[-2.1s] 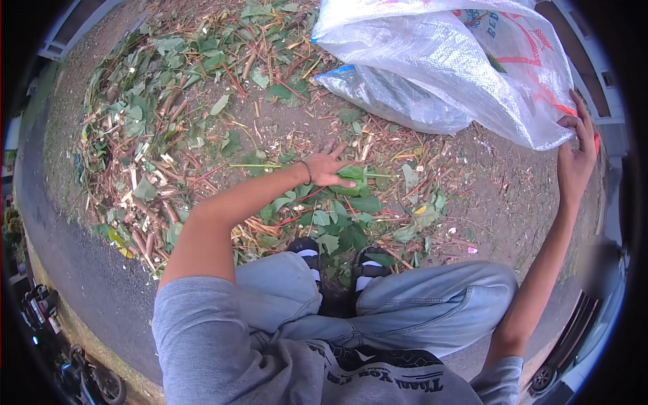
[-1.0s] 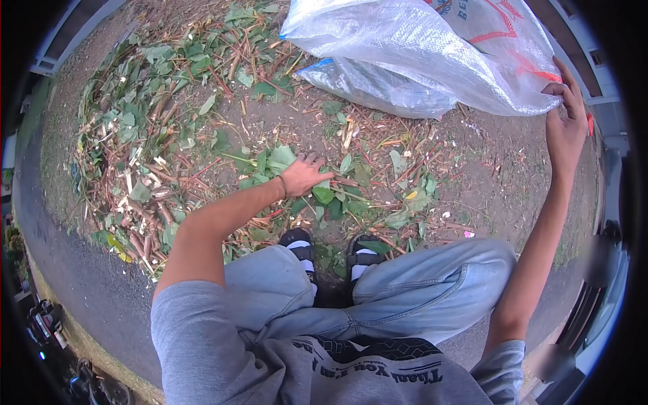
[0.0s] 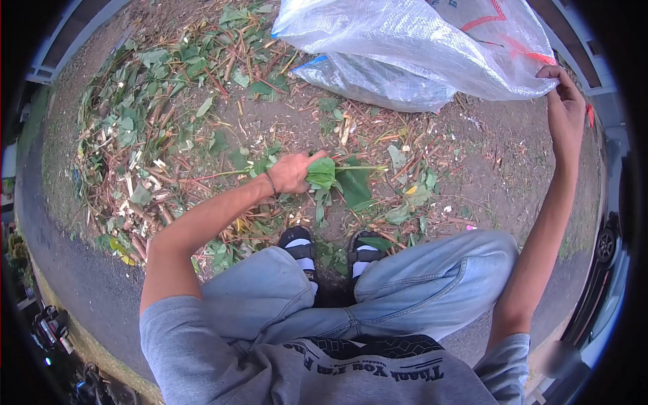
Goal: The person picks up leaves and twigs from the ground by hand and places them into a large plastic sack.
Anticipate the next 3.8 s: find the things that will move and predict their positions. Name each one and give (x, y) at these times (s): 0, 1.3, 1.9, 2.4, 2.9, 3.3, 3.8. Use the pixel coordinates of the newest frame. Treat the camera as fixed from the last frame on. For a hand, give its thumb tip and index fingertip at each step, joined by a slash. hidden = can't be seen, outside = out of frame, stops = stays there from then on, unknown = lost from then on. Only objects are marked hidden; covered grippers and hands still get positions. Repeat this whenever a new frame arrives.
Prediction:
translucent white woven plastic sack: (415, 49) (404, 3) (423, 27) (421, 20) (399, 9) (351, 9) (375, 11)
bunch of green leaves and stalks: (326, 177) (389, 81) (361, 129) (361, 120) (381, 67) (386, 68) (390, 68)
left hand: (308, 184)/(326, 157) (424, 51)/(430, 65) (387, 129)/(386, 136) (388, 111)/(382, 123) (396, 13)/(413, 23) (344, 5)/(353, 14) outside/(312, 10)
right hand: (546, 80)/(541, 76) (541, 114)/(536, 105) (545, 100)/(540, 68) (548, 84)/(547, 58) (526, 103)/(511, 64) (521, 169)/(497, 132) (594, 199)/(590, 198)

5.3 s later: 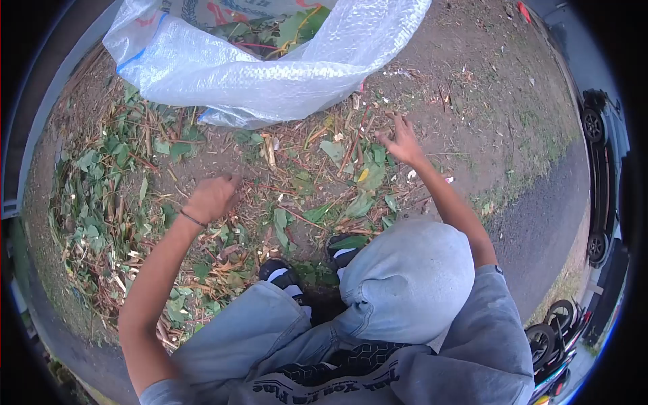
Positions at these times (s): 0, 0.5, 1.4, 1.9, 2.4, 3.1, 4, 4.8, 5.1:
bundle of brown sticks and leaves: (354, 182) (354, 182) (354, 182) (335, 197) (351, 207) (351, 207) (351, 207) (349, 205) (344, 205)
left hand: (238, 197)/(236, 181) (181, 265)/(182, 262) (203, 287)/(202, 282) (214, 283)/(212, 279) (215, 287)/(212, 279) (213, 289)/(210, 282) unknown
right hand: (376, 134)/(390, 112) (324, 140)/(340, 117) (314, 179)/(312, 157) (322, 170)/(333, 145) (358, 137)/(368, 124) (417, 193)/(427, 178) (415, 212)/(432, 194) (377, 223)/(399, 199) (367, 225)/(382, 193)

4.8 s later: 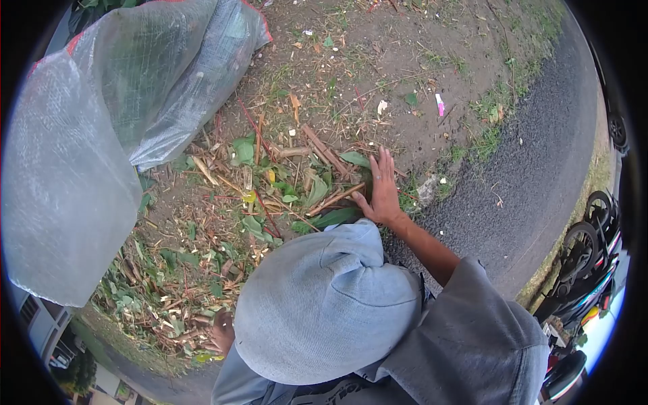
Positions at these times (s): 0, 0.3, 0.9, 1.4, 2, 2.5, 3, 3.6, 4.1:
bundle of brown sticks and leaves: (319, 174) (317, 172) (319, 171) (320, 170) (320, 171) (313, 167) (283, 168) (262, 184) (263, 189)
right hand: (350, 193)/(368, 155) (343, 194)/(347, 151) (372, 178)/(384, 146) (390, 180)/(389, 163) (363, 169)/(379, 154) (311, 183)/(339, 154) (292, 177)/(299, 149) (257, 229)/(263, 177) (284, 193)/(238, 182)

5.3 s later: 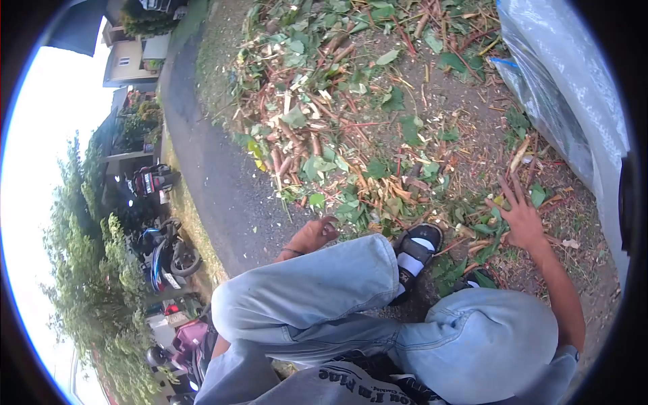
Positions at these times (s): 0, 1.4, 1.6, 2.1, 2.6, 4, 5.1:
translucent white woven plastic sack: (567, 101) (567, 101) (567, 101) (567, 101) hidden hidden (587, 85)
bundle of brown sticks and leaves: (486, 218) (479, 182) (506, 156) hidden hidden (588, 89) (588, 89)
long thin twig: hidden hidden hidden hidden hidden (496, 168) (462, 78)
left hand: (337, 234)/(336, 222) (336, 186)/(337, 173) (357, 113)/(362, 106) outside unknown
right hand: (512, 234)/(490, 202) (507, 230)/(516, 201) (523, 231)/(534, 191) unknown

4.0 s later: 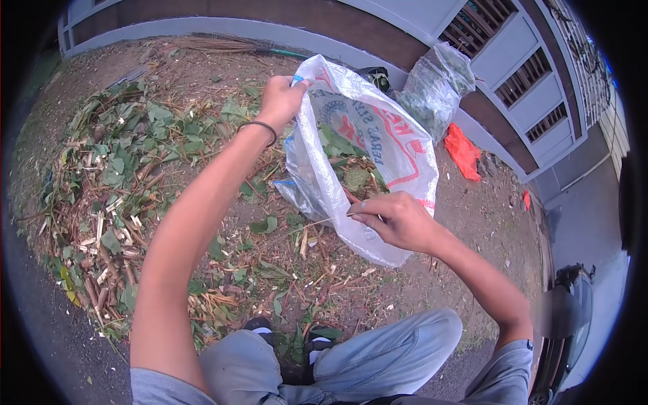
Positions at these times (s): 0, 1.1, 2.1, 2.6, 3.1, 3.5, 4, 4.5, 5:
translucent white woven plastic sack: (359, 162) (347, 175) (335, 184) (335, 184) (335, 184) (335, 184) (341, 176) (339, 171) (344, 164)
long thin twig: (319, 223) (287, 193) (294, 167) (360, 152) (364, 164) (364, 201) hidden hidden hidden
left hand: (308, 82)/(308, 93) (335, 105)/(312, 108) (228, 50)/(239, 62) (333, 129)/(320, 136) (350, 172)/(349, 180) (353, 173)/(349, 171) (295, 146)/(274, 130) (300, 147)/(295, 155) (289, 89)/(291, 95)
right hand: (367, 218)/(359, 206) (383, 100)/(373, 105) (321, 204)/(325, 205) (366, 179)/(372, 170) (373, 189)/(373, 171) (380, 194)/(382, 193) (373, 157)/(369, 148) (362, 167)/(368, 154) (398, 238)/(401, 213)

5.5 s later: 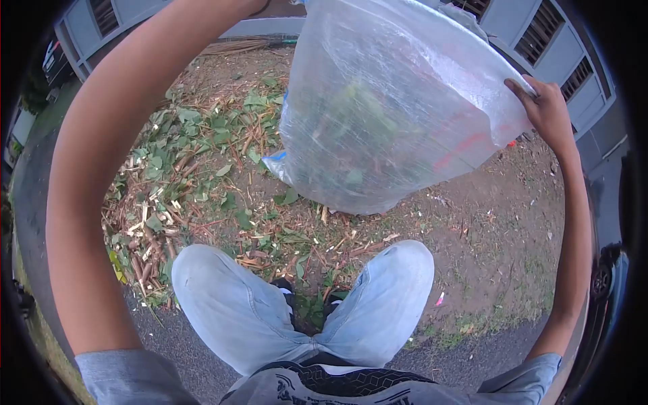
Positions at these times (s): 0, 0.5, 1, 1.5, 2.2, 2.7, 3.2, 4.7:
translucent white woven plastic sack: (334, 136) (333, 146) (341, 144) (351, 131) (394, 44) (389, 89) (361, 112) (346, 135)

